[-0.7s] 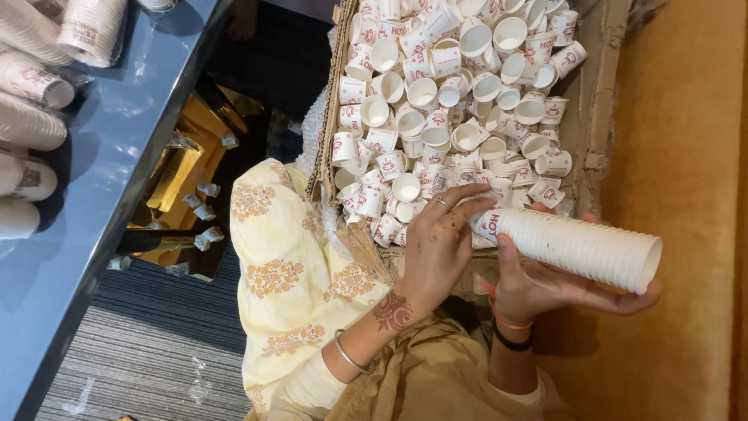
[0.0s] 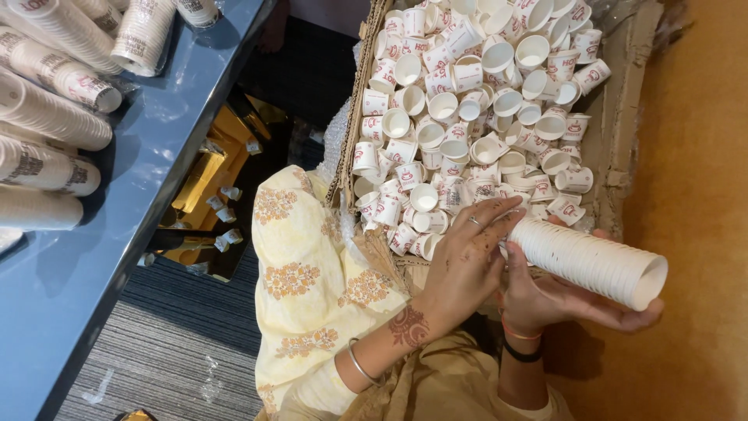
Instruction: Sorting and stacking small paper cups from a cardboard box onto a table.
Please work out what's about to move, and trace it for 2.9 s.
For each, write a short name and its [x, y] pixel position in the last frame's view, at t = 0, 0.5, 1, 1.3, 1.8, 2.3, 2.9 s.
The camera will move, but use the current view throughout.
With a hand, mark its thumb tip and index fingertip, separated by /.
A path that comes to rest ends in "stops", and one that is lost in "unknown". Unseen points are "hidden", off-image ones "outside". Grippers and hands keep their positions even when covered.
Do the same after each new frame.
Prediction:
stack of white paper cups: [579, 257] [536, 240] [480, 205] [470, 209] [491, 234] [486, 243] [480, 235]
clear printed plastic sleeve: [470, 199] [450, 195] [458, 194] [463, 206] [489, 233] [485, 243] [480, 235]
left hand: [497, 254]/[523, 208] [501, 254]/[532, 203] [495, 258]/[536, 215] [505, 271]/[543, 235] [502, 252]/[499, 195] [501, 260]/[507, 202] [482, 252]/[498, 197]
right hand: [518, 238]/[650, 301] [515, 244]/[596, 272] [510, 252]/[513, 228] [480, 244]/[498, 213] [508, 231]/[512, 222] [496, 251]/[502, 233] [477, 243]/[510, 205]

